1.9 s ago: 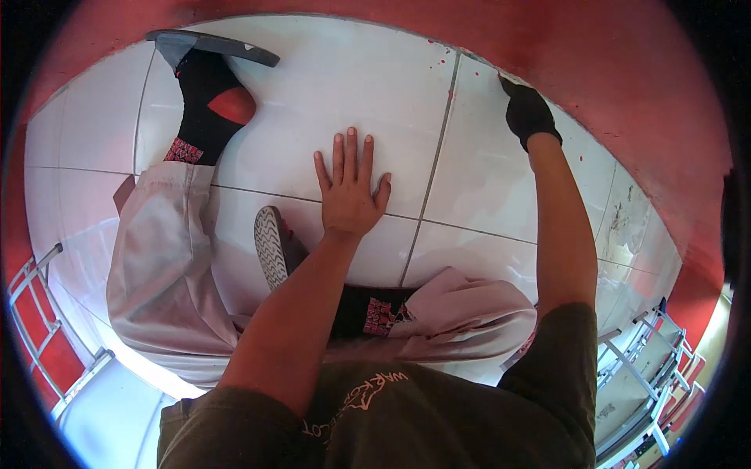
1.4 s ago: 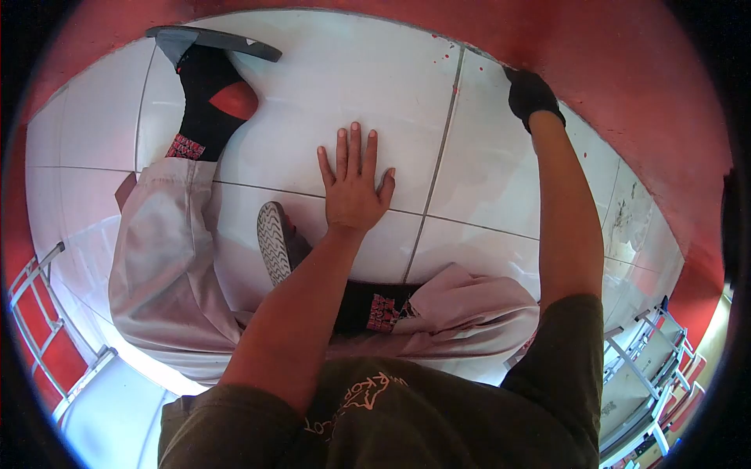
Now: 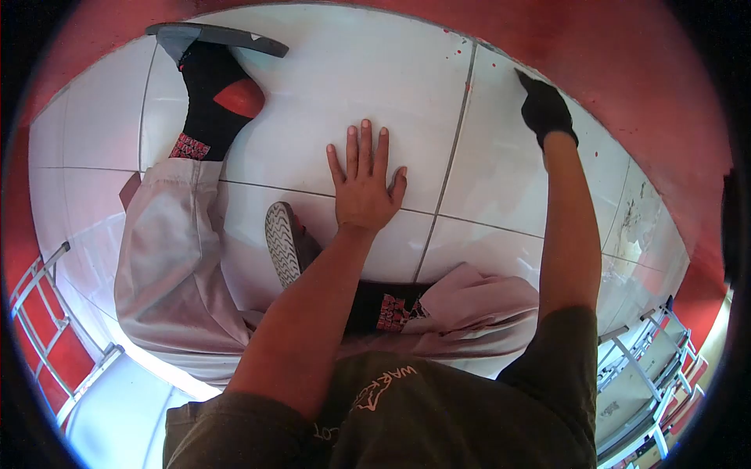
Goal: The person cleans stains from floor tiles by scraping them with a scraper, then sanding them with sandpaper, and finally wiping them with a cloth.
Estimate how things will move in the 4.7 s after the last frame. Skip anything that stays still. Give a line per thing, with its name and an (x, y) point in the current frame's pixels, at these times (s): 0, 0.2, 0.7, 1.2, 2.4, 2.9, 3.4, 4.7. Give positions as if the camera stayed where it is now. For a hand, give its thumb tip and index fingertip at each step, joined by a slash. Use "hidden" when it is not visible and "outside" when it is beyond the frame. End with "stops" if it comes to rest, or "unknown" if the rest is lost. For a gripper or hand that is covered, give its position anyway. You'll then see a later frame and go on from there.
metal scraper with wooden handle: (524, 81) (522, 99) (516, 98) (516, 96) (499, 80) (500, 75) (500, 66) (498, 67)
right hand: (533, 95)/(519, 73) (532, 111)/(515, 86) (528, 108)/(511, 85) (522, 100)/(513, 87) (502, 79)/(496, 72) (502, 74)/(502, 77) (507, 74)/(500, 67) (501, 75)/(495, 71)

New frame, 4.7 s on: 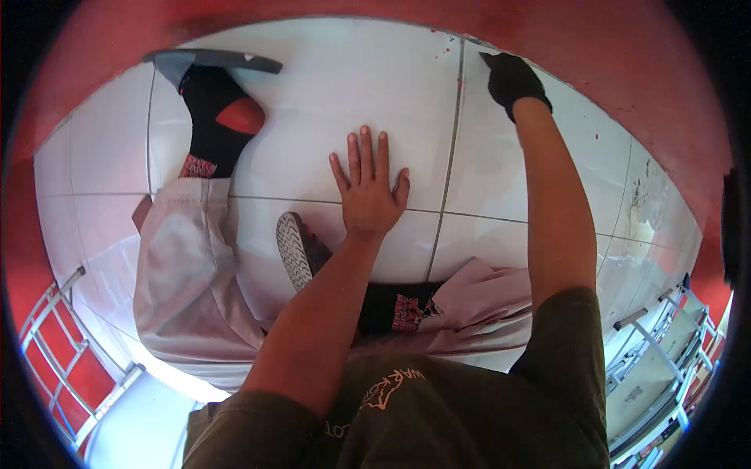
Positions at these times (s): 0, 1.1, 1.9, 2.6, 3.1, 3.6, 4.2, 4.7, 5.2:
metal scraper with wooden handle: (488, 60) (498, 137) (458, 209) (490, 260) (615, 249) (433, 324) hidden hidden hidden
right hand: (492, 68)/(485, 65) (492, 160)/(510, 134) (471, 255)/(489, 209) (505, 313)/(507, 283) (585, 308)/(592, 274) (518, 320)/(536, 284) (511, 270)/(525, 255) (509, 268)/(521, 254) (507, 267)/(518, 253)

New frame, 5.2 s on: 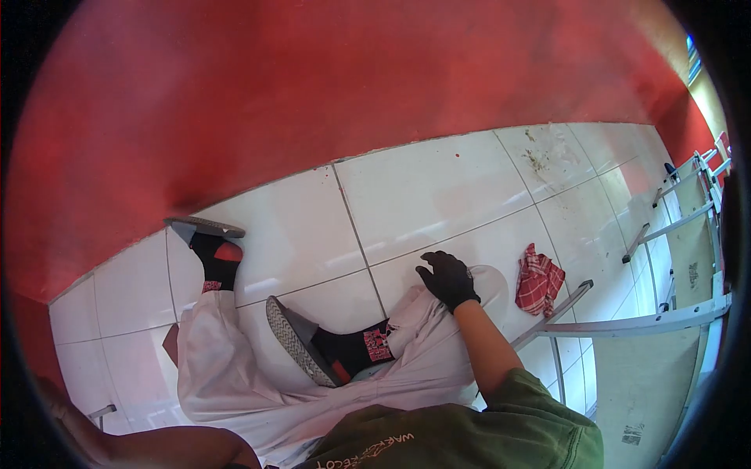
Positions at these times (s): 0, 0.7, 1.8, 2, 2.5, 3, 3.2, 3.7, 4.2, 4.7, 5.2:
right hand: (419, 268)/(426, 258) (412, 261)/(416, 259) (381, 270)/(334, 275) (382, 272)/(334, 277) (395, 264)/(338, 270) (416, 218)/(410, 232) (415, 228)/(411, 239) (384, 253)/(394, 238) (382, 265)/(394, 235) stops

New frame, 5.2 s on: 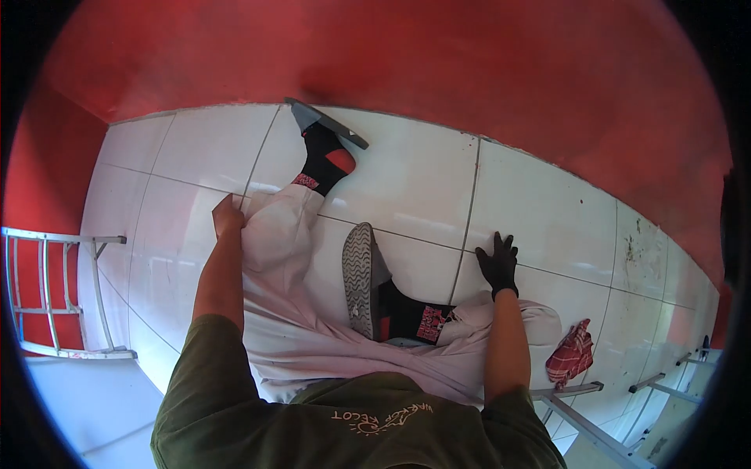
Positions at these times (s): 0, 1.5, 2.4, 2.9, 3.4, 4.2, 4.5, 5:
reddish-brown sandpaper sheet: (228, 211) (450, 243) (482, 222) (477, 231) stops
left hand: (238, 213)/(237, 196) (432, 242)/(433, 237) (432, 274)/(408, 220) (432, 274)/(408, 220) unknown
right hand: (477, 251)/(499, 233) (443, 268)/(455, 234) (491, 228)/(482, 226) (482, 233)/(477, 231) stops

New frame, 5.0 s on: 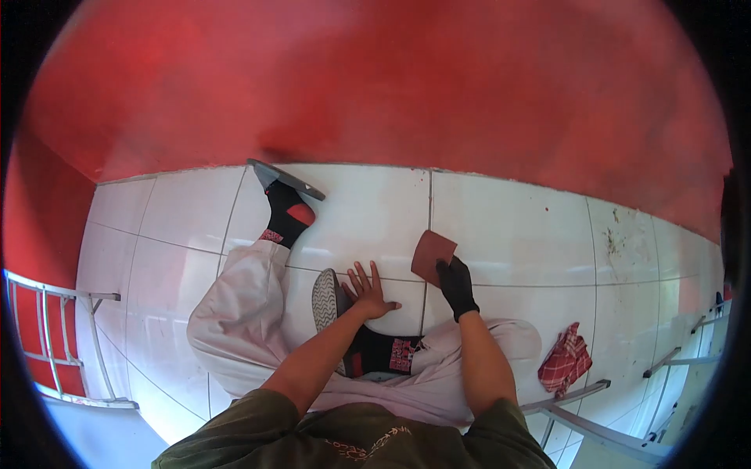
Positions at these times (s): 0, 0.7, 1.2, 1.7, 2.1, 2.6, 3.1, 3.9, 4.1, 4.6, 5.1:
left hand: (401, 309)/(370, 262) (401, 309)/(369, 262) (401, 308)/(370, 262) (394, 317)/(386, 273) (373, 330)/(370, 301) (224, 282)/(210, 297) (241, 265)/(230, 277) stops

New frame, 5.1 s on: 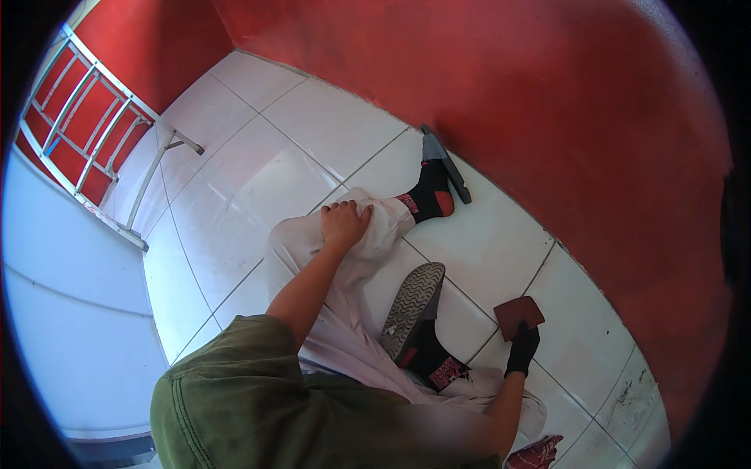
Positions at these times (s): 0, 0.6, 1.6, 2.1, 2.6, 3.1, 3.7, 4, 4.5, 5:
reddish-brown sandpaper sheet: (519, 317) (517, 316) (516, 317) (517, 317) (525, 313) (519, 309) (545, 265) stops
left hand: (370, 209)/(352, 210) (369, 208)/(352, 210) (369, 208)/(353, 210) (371, 208)/(355, 208) (371, 208)/(354, 208) (468, 255)/(466, 231) (495, 267)/(487, 241) stops
right hand: (524, 321)/(524, 316) (524, 321)/(523, 315) (522, 321)/(523, 316) (522, 321)/(522, 318) (529, 320)/(527, 318) (502, 324)/(510, 312) (537, 274)/(547, 260) (534, 276)/(543, 259) (534, 276)/(543, 263) (536, 276)/(547, 265)

